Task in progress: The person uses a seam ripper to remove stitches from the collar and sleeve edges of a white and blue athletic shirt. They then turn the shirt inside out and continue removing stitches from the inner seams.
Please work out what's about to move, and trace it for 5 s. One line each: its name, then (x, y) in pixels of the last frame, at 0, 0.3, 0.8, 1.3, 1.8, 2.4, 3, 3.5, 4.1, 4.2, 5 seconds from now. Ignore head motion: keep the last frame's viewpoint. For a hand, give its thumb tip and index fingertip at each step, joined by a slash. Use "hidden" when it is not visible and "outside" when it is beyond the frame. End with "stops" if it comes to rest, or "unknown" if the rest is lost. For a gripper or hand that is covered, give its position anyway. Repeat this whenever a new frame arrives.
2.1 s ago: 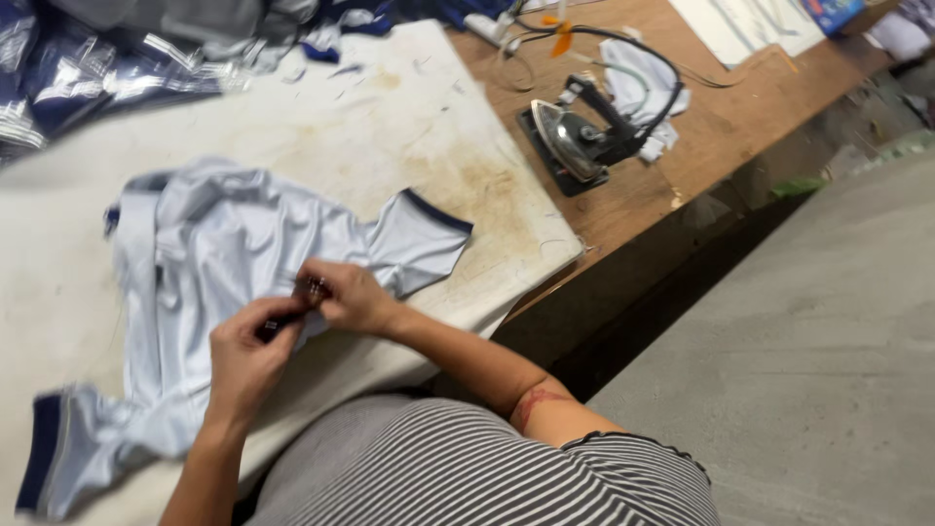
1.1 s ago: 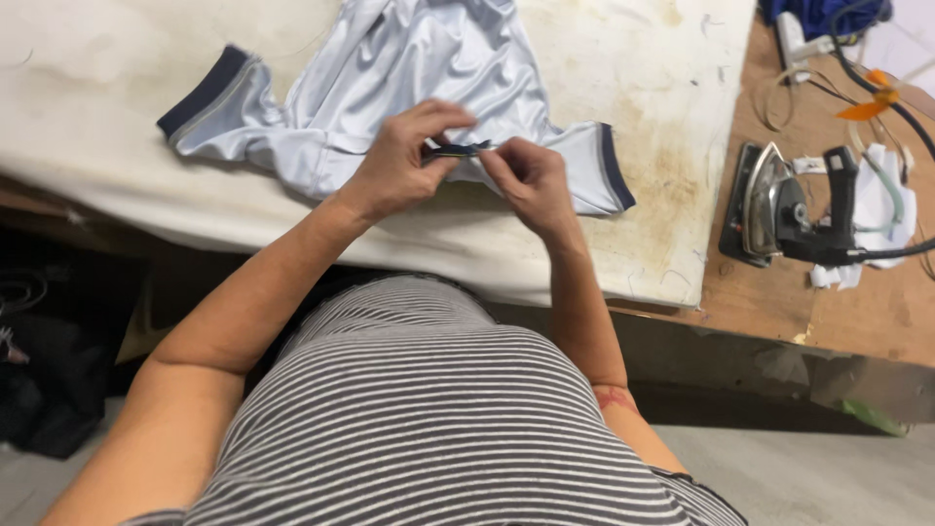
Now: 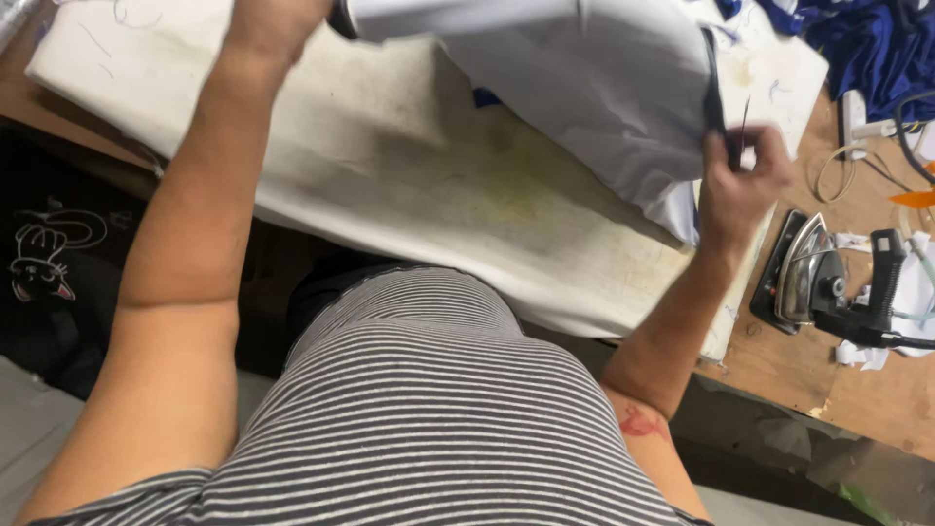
white and blue athletic shirt: (584, 95) (527, 153) (540, 146) (554, 149) (548, 149) (548, 148) (551, 143) (542, 142) (541, 143) (539, 143) (550, 157)
small metal thread snips: (744, 131) (603, 213) (435, 107) (473, 90) (447, 138) (453, 139) (474, 98) (451, 131) (464, 142) (477, 148) (488, 109)
left hand: (369, 14)/outside (376, 143)/(366, 104) (399, 127)/(391, 89) (411, 148)/(436, 133) (414, 152)/(442, 123) (416, 150)/(437, 99) (434, 135)/(430, 113) (437, 141)/(440, 115) (431, 138)/(420, 93) (432, 142)/(420, 93) (432, 155)/(446, 141)
right hand: (698, 142)/(705, 141) (601, 211)/(602, 197) (407, 118)/(413, 113) (441, 105)/(445, 106) (457, 129)/(460, 160) (452, 132)/(452, 138) (454, 112)/(450, 107) (459, 134)/(460, 153) (452, 146)/(473, 148) (447, 149)/(474, 135) (478, 114)/(470, 115)

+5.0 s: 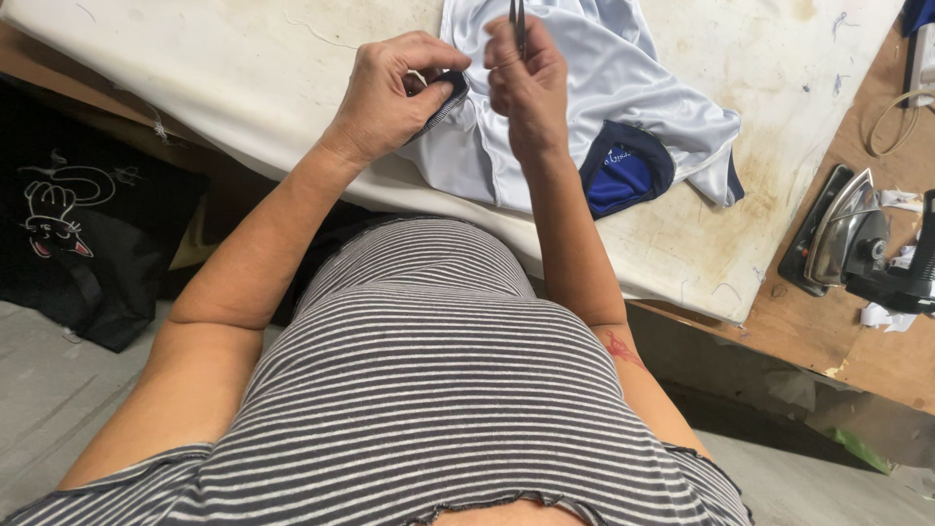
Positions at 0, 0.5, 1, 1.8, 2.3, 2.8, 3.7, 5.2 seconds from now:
white and blue athletic shirt: (584, 88) (583, 85) (582, 85) (578, 92) (554, 98) (500, 91) (418, 80) (453, 64)
small metal thread snips: (517, 29) (467, 78) (467, 77) (484, 78) (613, 83) (721, 190) (550, 146) (543, 72)
left hand: (451, 84)/(468, 67) (446, 87)/(463, 55) (446, 89)/(463, 55) (441, 95)/(457, 44) (408, 77)/(415, 19) unknown
right hand: (505, 34)/(496, 36) (475, 64)/(477, 103) (475, 69)/(481, 108) (487, 71)/(486, 104) (603, 78)/(607, 94) (716, 180)/(717, 187) (535, 149)/(540, 145) (500, 89)/(499, 94)

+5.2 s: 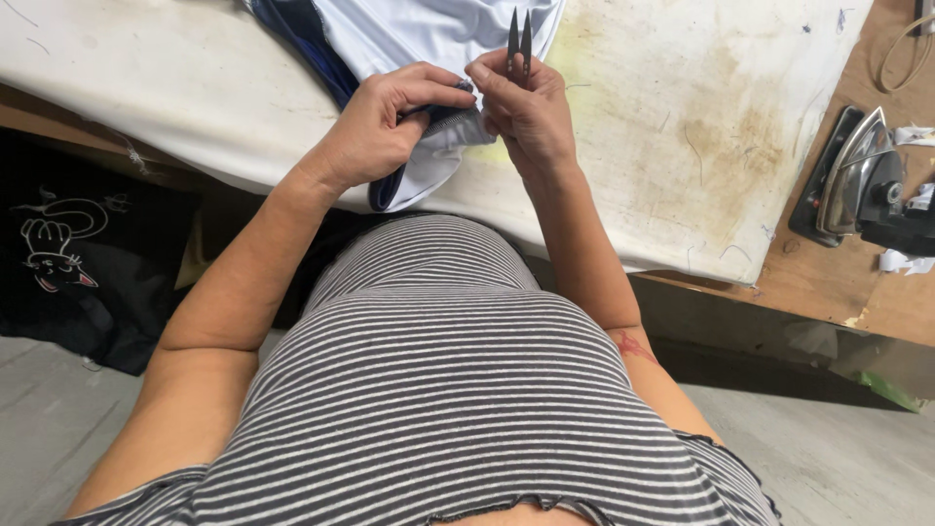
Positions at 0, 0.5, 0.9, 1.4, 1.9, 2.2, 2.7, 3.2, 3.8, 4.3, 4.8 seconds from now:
white and blue athletic shirt: (424, 51) (421, 37) (423, 30) (423, 42) (424, 44) (422, 43) (422, 42) (422, 41) (437, 52) (431, 38) (426, 41)
small metal thread snips: (519, 47) (488, 87) (469, 89) (473, 107) (478, 109) (480, 105) (477, 106) (480, 100) (493, 87) (499, 44) outside
left hand: (422, 121)/(470, 104) (411, 121)/(460, 67) (414, 127)/(465, 76) (413, 135)/(476, 94) (421, 131)/(477, 81) (421, 125)/(480, 75) (417, 127)/(477, 77) (419, 125)/(479, 74) (423, 111)/(459, 38) (412, 97)/(440, 37) (405, 110)/(419, 62)
right hand: (475, 71)/(475, 76) (503, 80)/(500, 113) (476, 85)/(482, 119) (483, 102)/(490, 129) (487, 110)/(501, 127) (488, 105)/(500, 125) (486, 105)/(500, 123) (488, 104)/(500, 122) (475, 106)/(478, 96) (478, 53)/(476, 54) (489, 9)/(487, 19)

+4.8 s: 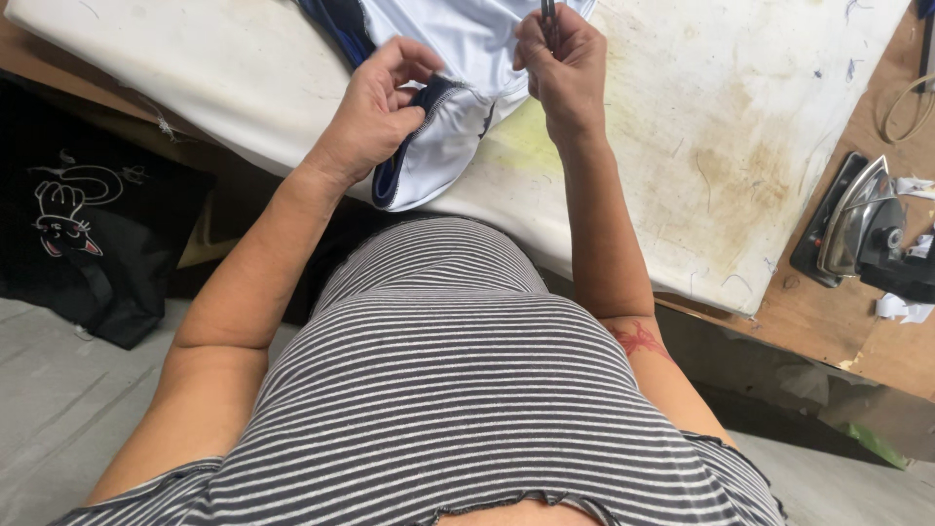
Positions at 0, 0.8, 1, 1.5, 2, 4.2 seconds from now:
white and blue athletic shirt: (453, 51) (436, 44) (450, 48) (456, 44) (449, 56) outside
small metal thread snips: (549, 22) (477, 51) (501, 58) (444, 78) (460, 77) (636, 108)
left hand: (426, 115)/(444, 71) (416, 117)/(465, 96) (397, 114)/(446, 58) (395, 114)/(442, 50) (377, 60)/(393, 7) outside
right hand: (516, 28)/(513, 37) (464, 68)/(476, 78) (488, 40)/(481, 59) (438, 80)/(458, 98) (451, 78)/(462, 79) (619, 79)/(647, 70)

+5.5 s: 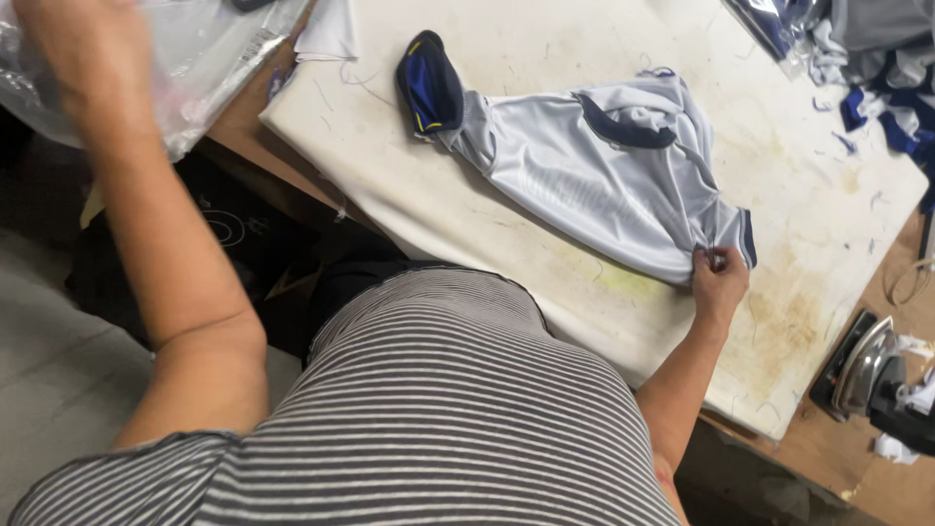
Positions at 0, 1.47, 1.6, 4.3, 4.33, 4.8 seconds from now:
white and blue athletic shirt: (606, 168) (740, 189) (597, 167) hidden hidden (609, 181)
small metal thread snips: (717, 262) (820, 259) (693, 281) (678, 309) (677, 296) (626, 160)
clear plastic bag: (168, 58) hidden hidden (225, 88) stops
right hand: (696, 245)/(709, 249) (811, 261)/(821, 247) (694, 281)/(682, 266) (660, 302)/(668, 299) (664, 298)/(673, 295) (601, 153)/(612, 141)

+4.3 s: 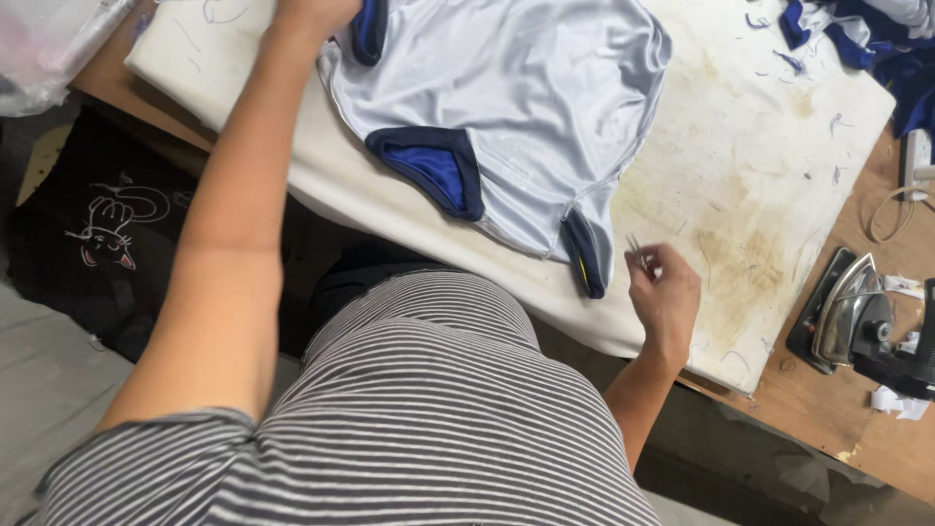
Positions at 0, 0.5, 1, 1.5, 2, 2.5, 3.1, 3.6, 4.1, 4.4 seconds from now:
white and blue athletic shirt: hidden (537, 131) (537, 146) (526, 151) (530, 147) (487, 167) (392, 103) (466, 60) (473, 149) (488, 178)
small metal thread snips: (640, 256) (546, 104) (570, 79) (561, 93) (523, 117) (622, 243) (621, 160) (612, 224) (602, 291) (563, 248)
right hand: (626, 259)/(636, 255) (520, 100)/(528, 85) (540, 88)/(534, 98) (562, 104)/(542, 114) (536, 116)/(524, 154) (601, 243)/(615, 247) (610, 145)/(608, 148) unknown

